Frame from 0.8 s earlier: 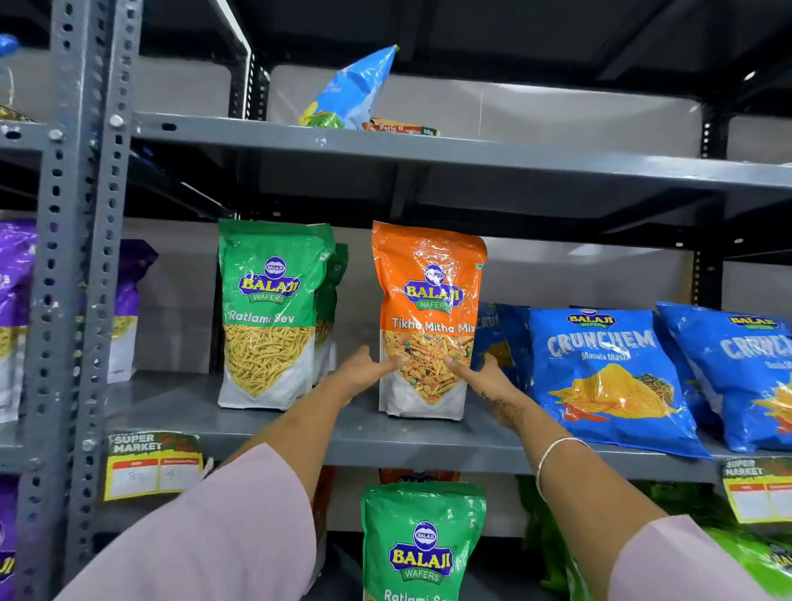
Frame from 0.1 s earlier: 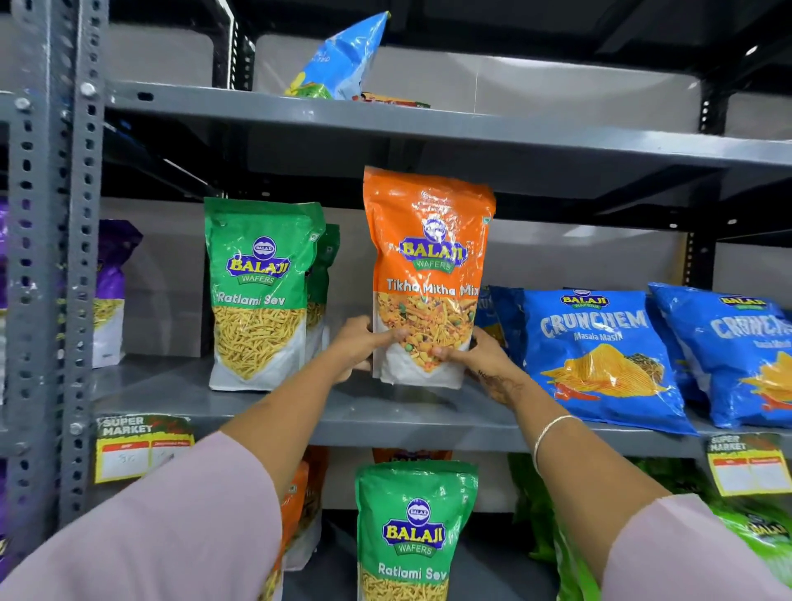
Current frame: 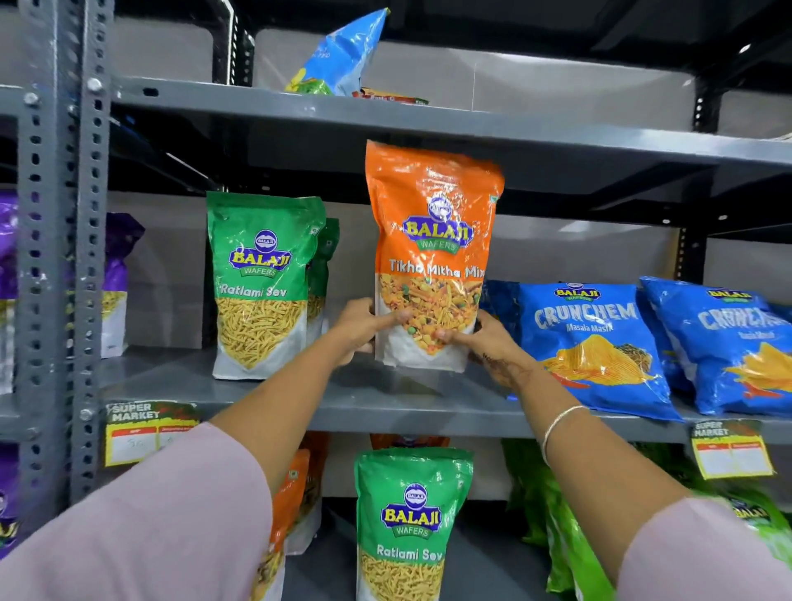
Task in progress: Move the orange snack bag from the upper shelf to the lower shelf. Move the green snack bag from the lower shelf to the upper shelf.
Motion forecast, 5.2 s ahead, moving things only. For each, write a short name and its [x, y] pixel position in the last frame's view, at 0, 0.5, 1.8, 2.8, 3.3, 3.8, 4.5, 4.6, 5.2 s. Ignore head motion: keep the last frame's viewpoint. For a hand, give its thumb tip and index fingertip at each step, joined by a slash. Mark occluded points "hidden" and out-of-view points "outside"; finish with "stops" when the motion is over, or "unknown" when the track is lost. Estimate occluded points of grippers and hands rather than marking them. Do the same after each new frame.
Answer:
orange Tikha Mitha Mix snack bag: [431, 258] [522, 343] [517, 529] stops
green Ratlami Sev snack bag: [408, 533] [408, 533] [408, 533] [402, 523] [374, 530] [418, 442] [428, 271] [427, 285] [424, 301]
left hand: [413, 312]/[399, 309] [511, 435]/[481, 412] outside/[484, 573] outside/[371, 572] outside/[342, 586] [383, 572]/[376, 529] [414, 332]/[403, 324] [413, 342]/[398, 334] [407, 339]/[369, 313]
right hand: [432, 338]/[444, 316] [533, 465]/[543, 414] outside/[535, 569] outside/[411, 568] outside/[396, 576] [423, 582]/[433, 528] [443, 334]/[438, 327] [440, 346]/[436, 337] [461, 327]/[495, 312]

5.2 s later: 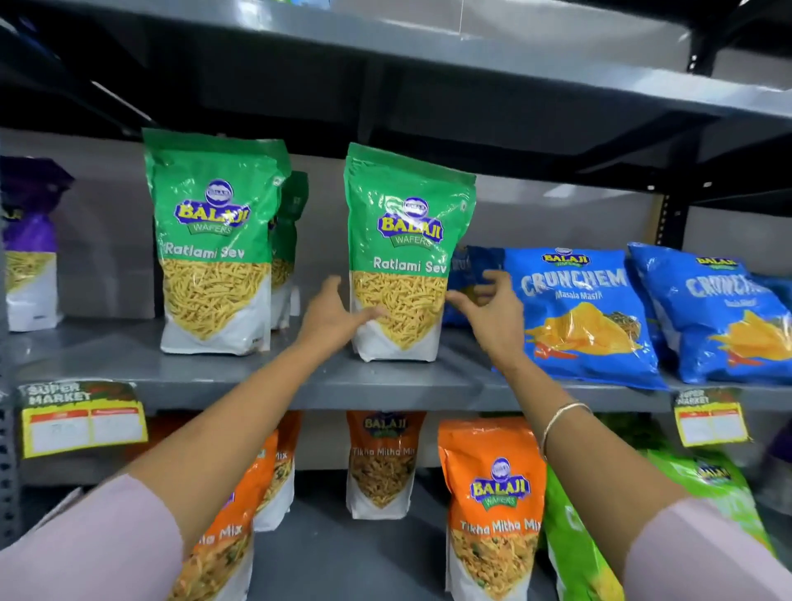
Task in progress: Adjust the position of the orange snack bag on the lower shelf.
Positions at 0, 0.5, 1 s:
left hand: [385, 305]/[341, 276] [460, 526]/[426, 463] [482, 567]/[468, 536]
right hand: [445, 292]/[481, 276] [546, 460]/[603, 456] [507, 559]/[511, 524]

